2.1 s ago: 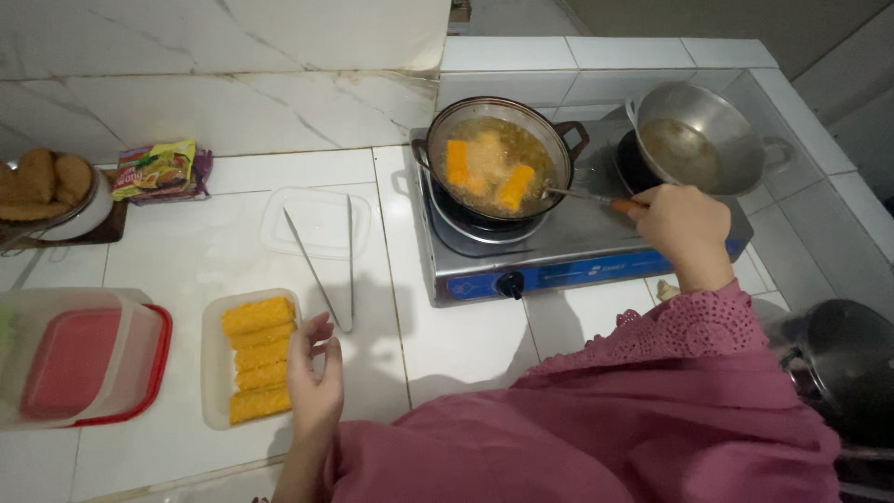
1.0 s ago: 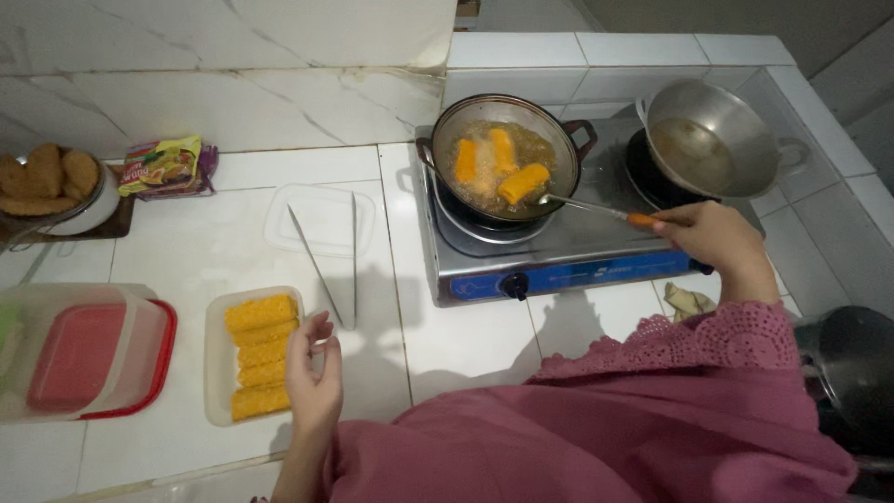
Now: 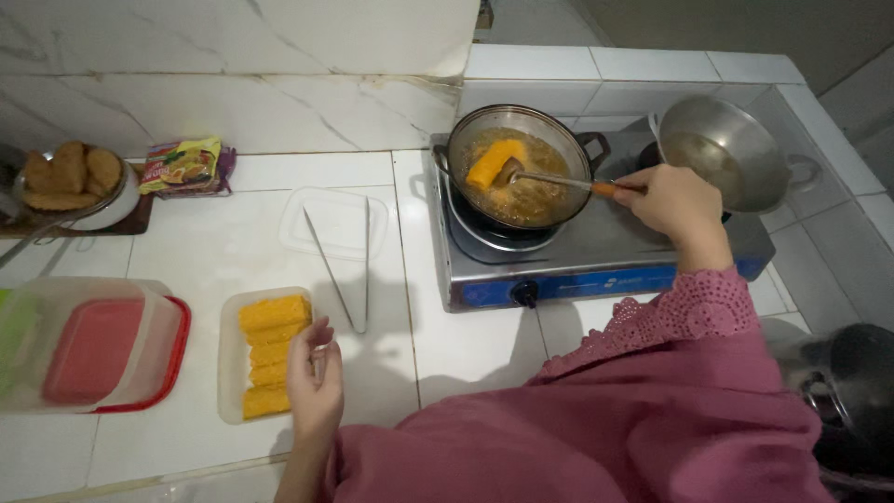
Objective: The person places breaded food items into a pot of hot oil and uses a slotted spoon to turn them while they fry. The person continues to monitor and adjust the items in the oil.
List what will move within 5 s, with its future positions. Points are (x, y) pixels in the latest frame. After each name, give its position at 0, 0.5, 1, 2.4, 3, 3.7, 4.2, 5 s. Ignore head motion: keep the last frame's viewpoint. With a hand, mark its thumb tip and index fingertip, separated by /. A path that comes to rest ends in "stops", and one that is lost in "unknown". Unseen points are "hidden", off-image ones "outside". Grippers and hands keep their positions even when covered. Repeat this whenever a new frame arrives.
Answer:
slotted metal spatula with orange handle: (566, 182) (553, 169) (621, 157) (610, 187) (566, 180) (555, 172) (558, 188) (589, 205)
orange breaded roll: (514, 154) (514, 154) (514, 154) (553, 149) (501, 149) (485, 170) (499, 166) (499, 166)
left hand: (332, 346)/(325, 321) (328, 343)/(321, 320) (331, 343)/(322, 318) (340, 345)/(333, 320) (332, 346)/(325, 323) (316, 348)/(308, 325) (328, 347)/(322, 324) (353, 349)/(344, 324)
right hand: (614, 194)/(620, 186) (595, 181)/(599, 179) (665, 183)/(689, 180) (660, 214)/(666, 206) (621, 203)/(629, 194) (602, 200)/(605, 180) (613, 224)/(617, 203) (640, 223)/(648, 209)

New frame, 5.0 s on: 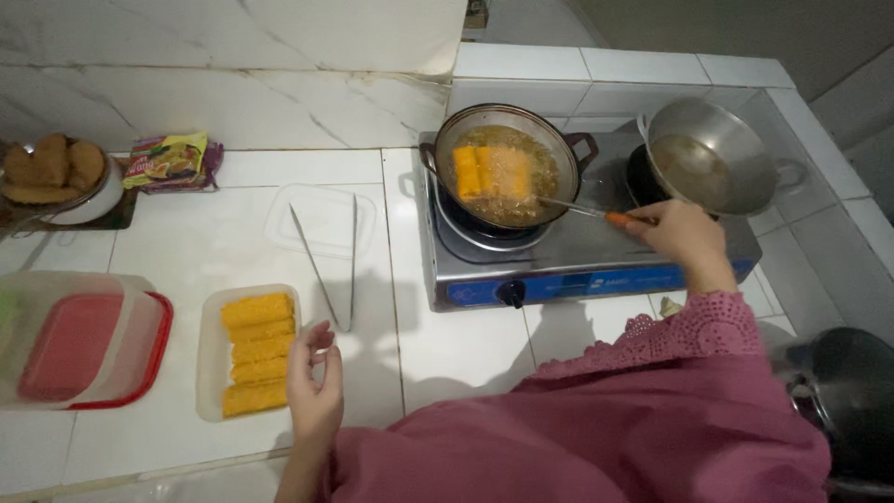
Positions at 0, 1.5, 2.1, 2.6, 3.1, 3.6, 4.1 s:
slotted metal spatula with orange handle: (576, 208) (598, 177) (510, 176) (450, 178) (479, 174) (524, 177) (515, 200)
left hand: (334, 350)/(326, 324) (353, 349)/(346, 323) (310, 359)/(303, 336) (281, 355)/(274, 334) (279, 347)/(276, 325) (300, 345)/(296, 320) (319, 343)/(316, 320)
right hand: (626, 227)/(634, 213) (629, 219)/(633, 194) (581, 203)/(579, 197) (567, 211)/(564, 199) (591, 229)/(586, 195) (592, 231)/(581, 206) (551, 267)/(542, 233)

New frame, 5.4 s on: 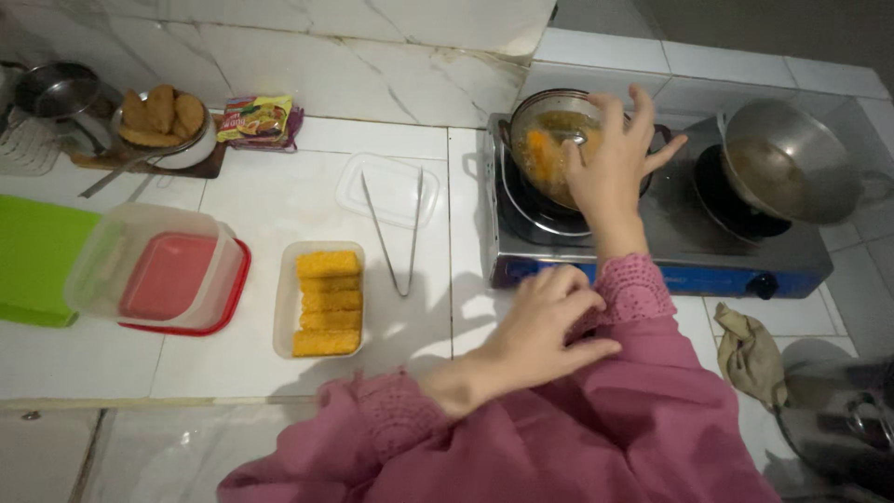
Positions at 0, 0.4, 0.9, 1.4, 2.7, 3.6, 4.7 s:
slotted metal spatula with orange handle: (580, 156) (580, 156) (580, 156) (605, 181) (585, 194) (585, 176) (577, 199)
left hand: (607, 346)/(592, 315) (596, 439)/(596, 434) (483, 324)/(506, 313) (402, 300)/(407, 273) (401, 310)/(406, 287) (398, 314)/(404, 291) (399, 319)/(405, 295)
right hand: (570, 146)/(591, 104) (667, 150)/(698, 129) (757, 238)/(768, 233) (585, 260)/(618, 216) (603, 260)/(605, 251) (602, 242)/(607, 214) (547, 288)/(560, 294)

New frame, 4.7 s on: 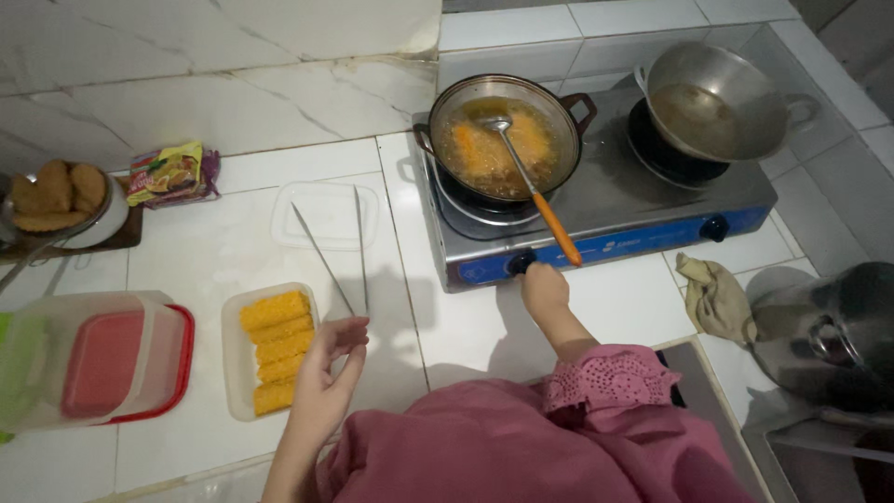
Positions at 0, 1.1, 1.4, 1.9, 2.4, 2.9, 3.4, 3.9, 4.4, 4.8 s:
slotted metal spatula with orange handle: (529, 183) (529, 183) (529, 183) (529, 183) (529, 183) (529, 183) (529, 183) (529, 183) (525, 168) (567, 141)
left hand: (363, 349)/(364, 323) (364, 349)/(367, 324) (365, 348)/(368, 325) (365, 352)/(367, 328) (365, 354)/(366, 329) (364, 354)/(365, 330) (363, 355)/(364, 332) (368, 334)/(369, 310) (413, 296)/(416, 269) (404, 291)/(406, 265)
right hand: (519, 276)/(533, 279) (524, 277)/(532, 278) (526, 280)/(534, 281) (535, 280)/(533, 280) (533, 279)/(532, 279) (526, 278)/(531, 277) (522, 277)/(532, 276) (517, 263)/(521, 263) (552, 220)/(556, 177) (603, 193)/(595, 167)

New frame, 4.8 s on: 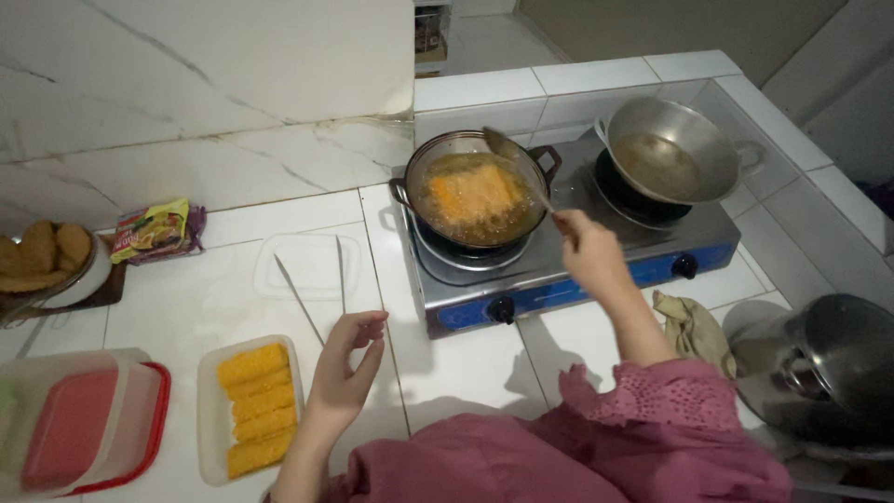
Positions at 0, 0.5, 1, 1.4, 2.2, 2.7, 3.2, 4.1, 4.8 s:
slotted metal spatula with orange handle: (535, 189) (574, 195) (559, 207) (560, 204) (536, 194) (513, 204) (515, 204) (535, 200) (542, 200)
left hand: (381, 343)/(382, 316) (361, 338)/(361, 313) (358, 341)/(359, 319) (355, 351)/(354, 330) (348, 360)/(348, 335) (335, 378)/(334, 354) (306, 408)/(304, 383) (299, 421)/(300, 396) (309, 422)/(311, 399)
right hand: (570, 236)/(559, 213) (608, 233)/(605, 210) (591, 240)/(587, 217) (589, 251)/(590, 224) (568, 263)/(567, 230) (543, 261)/(533, 239) (538, 265)/(532, 237) (552, 274)/(551, 243) (560, 270)/(559, 241)

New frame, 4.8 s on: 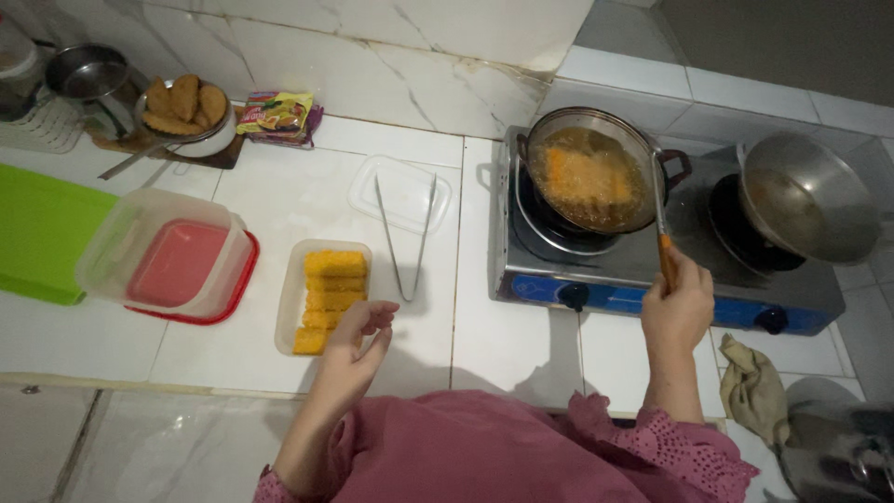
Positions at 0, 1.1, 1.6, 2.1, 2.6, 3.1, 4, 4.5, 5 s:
slotted metal spatula with orange handle: (659, 204) (679, 202) (675, 195) (663, 186) (671, 191) (689, 193) (667, 219) (652, 226) (654, 222)
metal tongs: (405, 238) (405, 235) (413, 232) (422, 235) (427, 233) stops
orange breaded roll: (617, 183) (617, 183) (617, 183) (617, 183) (617, 183) (617, 183) (617, 183) (604, 173) (608, 164)
left hand: (389, 330)/(394, 311) (427, 295)/(389, 265) (404, 293)/(396, 268) (410, 288)/(400, 266) (433, 288)/(408, 265) (395, 273)/(363, 243) (371, 298)/(348, 266) (378, 298)/(359, 268) (380, 297)/(360, 266)
right hand: (661, 279)/(673, 249) (681, 283)/(697, 256) (678, 273)/(694, 244) (667, 262)/(682, 237) (678, 261)/(696, 239) (715, 252)/(720, 227) (708, 265)/(707, 245) (692, 263)/(687, 250) (684, 264)/(683, 251)

